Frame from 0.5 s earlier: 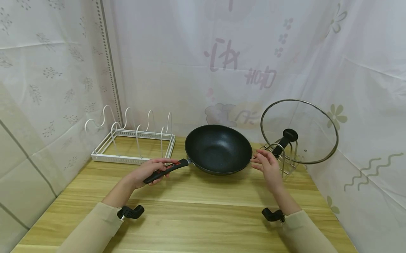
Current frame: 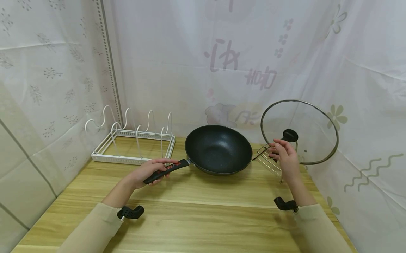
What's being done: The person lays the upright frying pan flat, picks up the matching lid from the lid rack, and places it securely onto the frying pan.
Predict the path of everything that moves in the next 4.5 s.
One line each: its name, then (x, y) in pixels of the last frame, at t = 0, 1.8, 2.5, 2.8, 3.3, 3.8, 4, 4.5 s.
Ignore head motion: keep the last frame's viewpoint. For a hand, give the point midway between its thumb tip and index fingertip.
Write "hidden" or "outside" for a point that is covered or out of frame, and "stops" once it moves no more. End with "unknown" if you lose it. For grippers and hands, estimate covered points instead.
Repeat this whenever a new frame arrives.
glass lid with black handle: (300, 132) (300, 132) (300, 132) (300, 132) (302, 130) (305, 125) (306, 123) (311, 120)
right hand: (271, 142) (282, 143) (276, 139) (277, 138) (279, 137) (281, 133) (283, 132) (286, 129)

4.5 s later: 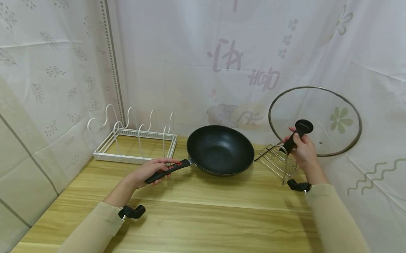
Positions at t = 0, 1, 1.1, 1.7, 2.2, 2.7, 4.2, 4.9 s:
glass lid with black handle: (315, 122) (318, 110) (316, 109) (311, 103) (302, 101) (288, 104) (258, 119) (248, 126)
right hand: (289, 130) (289, 125) (288, 124) (286, 120) (283, 118) (277, 118) (255, 125) (245, 130)

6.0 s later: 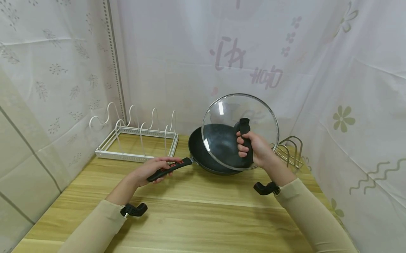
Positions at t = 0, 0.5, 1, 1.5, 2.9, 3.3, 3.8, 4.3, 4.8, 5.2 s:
glass lid with black handle: (240, 131) (240, 134) (237, 134) (233, 135) (227, 141) (227, 143) (224, 145) stops
right hand: (236, 134) (235, 133) (232, 132) (228, 132) (222, 132) (221, 133) (219, 134) (217, 136) stops

